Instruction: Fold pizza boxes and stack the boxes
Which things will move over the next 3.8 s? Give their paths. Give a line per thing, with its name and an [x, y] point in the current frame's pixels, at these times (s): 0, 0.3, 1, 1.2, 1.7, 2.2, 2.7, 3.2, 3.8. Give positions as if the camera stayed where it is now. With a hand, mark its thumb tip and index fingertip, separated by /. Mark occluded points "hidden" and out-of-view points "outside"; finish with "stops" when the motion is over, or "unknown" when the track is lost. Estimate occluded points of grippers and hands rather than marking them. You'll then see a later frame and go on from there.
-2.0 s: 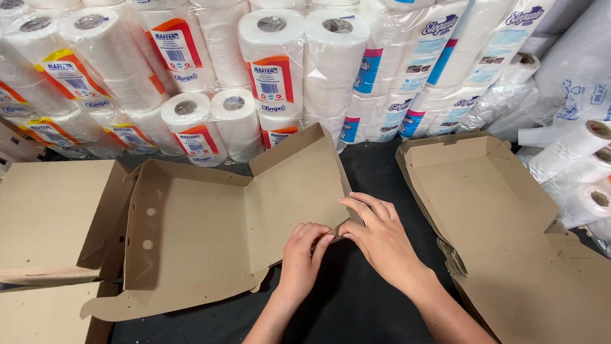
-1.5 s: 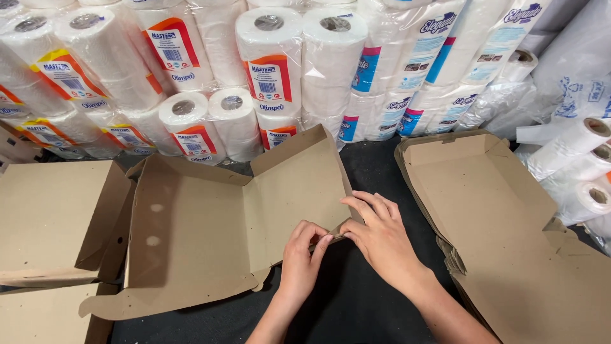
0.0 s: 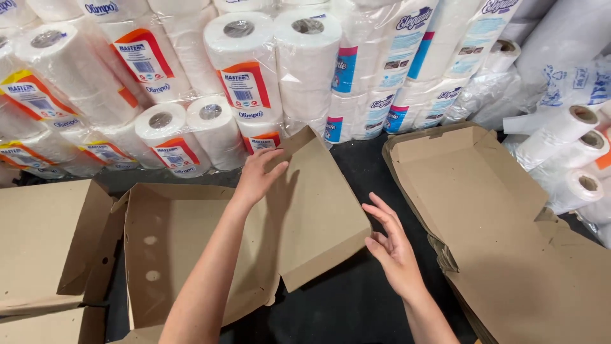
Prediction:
brown cardboard pizza box: [263, 239] [260, 217] [248, 207] [244, 211] [250, 210] [274, 210] [275, 209] [278, 210] [305, 215]
left hand: [286, 163]/[284, 151] [237, 139]/[245, 127] [153, 246]/[154, 226] [207, 271]/[163, 257] [261, 270]/[260, 275] [280, 268]/[279, 273] [276, 262]/[284, 266] [279, 268]/[278, 275] [243, 294]/[238, 290]
right hand: [367, 237]/[363, 209] [396, 236]/[400, 207] [309, 311]/[304, 268] [318, 310]/[318, 290] [340, 263]/[348, 266] [358, 250]/[366, 254] [350, 248]/[357, 254] [364, 236]/[371, 241] [405, 233]/[401, 226]

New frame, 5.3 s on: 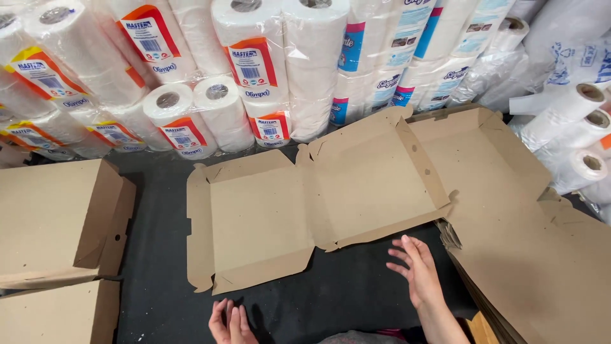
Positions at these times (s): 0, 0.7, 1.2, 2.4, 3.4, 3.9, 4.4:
brown cardboard pizza box: [315, 199] [396, 211] [582, 249] [561, 241] [531, 219] stops
brown cardboard pizza box: [52, 315] [52, 315] [52, 315] [52, 315] [52, 315] outside [101, 341]
left hand: [236, 312]/[223, 305] [257, 291]/[248, 269] [368, 181]/[364, 167] [459, 227]/[457, 206] outside/[203, 341] outside outside
right hand: [406, 239]/[402, 239] [501, 285]/[514, 301] outside outside outside/[284, 319] outside/[271, 329] [288, 333]/[257, 301]

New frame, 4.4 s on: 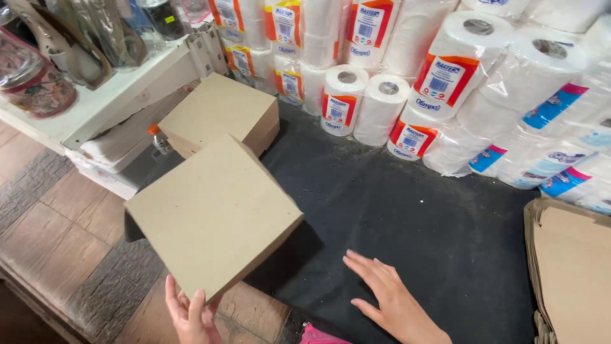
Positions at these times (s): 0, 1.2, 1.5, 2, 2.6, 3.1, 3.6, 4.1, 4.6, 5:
brown cardboard pizza box: [215, 215] [468, 195] [469, 187] [475, 172] [477, 178] [472, 178] stops
left hand: [200, 292]/[168, 279] [427, 209]/[451, 201] [436, 199]/[459, 189] [457, 214]/[448, 209] [450, 233]/[459, 210] [446, 238]/[458, 216] [444, 232]/[455, 212] [446, 230]/[457, 210] [406, 184]/[398, 185] [399, 162]/[397, 172]
right hand: [351, 300]/[342, 258] [499, 231]/[521, 195] [526, 205]/[528, 170] [583, 174]/[579, 162] [514, 229]/[511, 221] [507, 236]/[503, 228] [539, 235]/[538, 214] [488, 260]/[525, 214] [487, 254]/[516, 230] [489, 258]/[521, 236]

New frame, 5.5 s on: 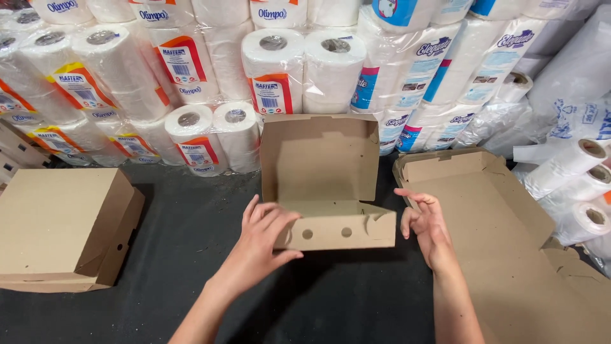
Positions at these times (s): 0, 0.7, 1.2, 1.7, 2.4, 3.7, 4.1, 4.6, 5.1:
brown cardboard pizza box: [325, 191] [332, 221] [358, 225] [338, 210] [320, 206] [323, 206] [321, 207] [273, 221] [267, 222]
left hand: [304, 259]/[300, 222] [264, 303]/[283, 286] [360, 281]/[358, 279] [299, 261]/[306, 260] [298, 242]/[290, 245] [308, 242]/[303, 244] [289, 242]/[286, 244] [255, 272]/[253, 265] [311, 260]/[312, 260]
right hand: [435, 222]/[411, 201] [408, 196]/[401, 188] [455, 225]/[455, 223] [416, 244]/[412, 246] [321, 252]/[320, 247] [324, 251]/[316, 251] [340, 255]/[331, 240] [343, 262]/[343, 265] [369, 270]/[364, 265]

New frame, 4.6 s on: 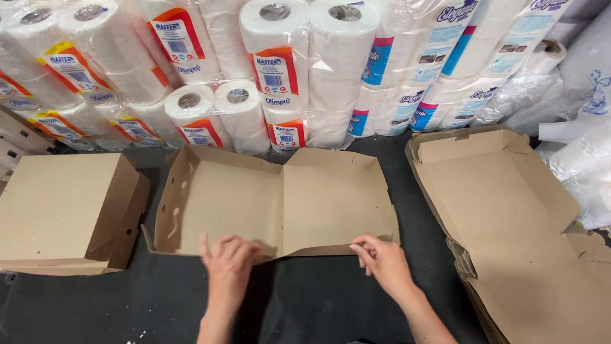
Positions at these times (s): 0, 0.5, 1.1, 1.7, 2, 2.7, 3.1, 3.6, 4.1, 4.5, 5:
brown cardboard pizza box: [280, 205] [273, 207] [271, 207] [264, 206] [265, 207] [266, 207] [266, 207] [295, 220] [262, 177] [218, 181] [268, 214]
left hand: [262, 257]/[260, 250] [319, 245]/[319, 245] [320, 247]/[321, 245] [353, 247]/[347, 251] [353, 247]/[349, 249] [353, 246]/[350, 248] [357, 242]/[351, 238] [334, 157]/[329, 169] [201, 111]/[229, 104] [54, 242]/[117, 191] [234, 279]/[216, 262]
right hand: [352, 248]/[351, 250] [379, 255]/[373, 250] [373, 251]/[367, 249] [361, 257]/[355, 259] [370, 256]/[364, 253] [386, 261]/[377, 260] [377, 240]/[376, 231] [434, 239]/[426, 232] [433, 238]/[431, 218] [362, 273]/[355, 242] [345, 277]/[340, 250]

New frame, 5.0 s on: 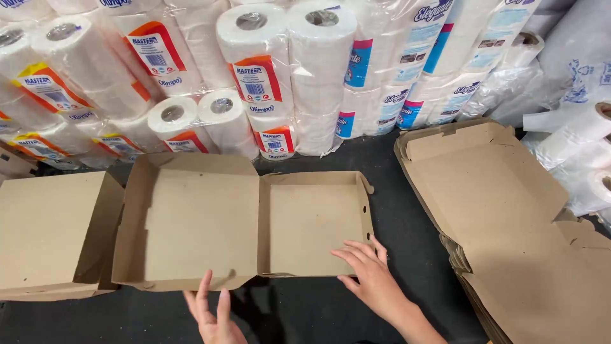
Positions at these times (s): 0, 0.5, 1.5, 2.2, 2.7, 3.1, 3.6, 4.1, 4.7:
brown cardboard pizza box: [258, 222] [258, 223] [295, 206] [296, 208] [296, 206] [297, 209] [294, 213] [293, 220] [460, 254]
left hand: [224, 292]/[205, 275] [251, 280]/[265, 278] [254, 272]/[250, 272] [169, 272]/[183, 254] [174, 262]/[190, 253] [153, 275]/[167, 274] [220, 289]/[207, 275] [217, 289]/[215, 275] [324, 298]/[320, 261]
right hand: [338, 280]/[332, 254] [348, 272]/[351, 271] [389, 250]/[392, 254] [269, 251]/[275, 259] [267, 252]/[270, 256] [264, 280]/[267, 281] [418, 259]/[436, 246] [412, 257]/[408, 235] outside

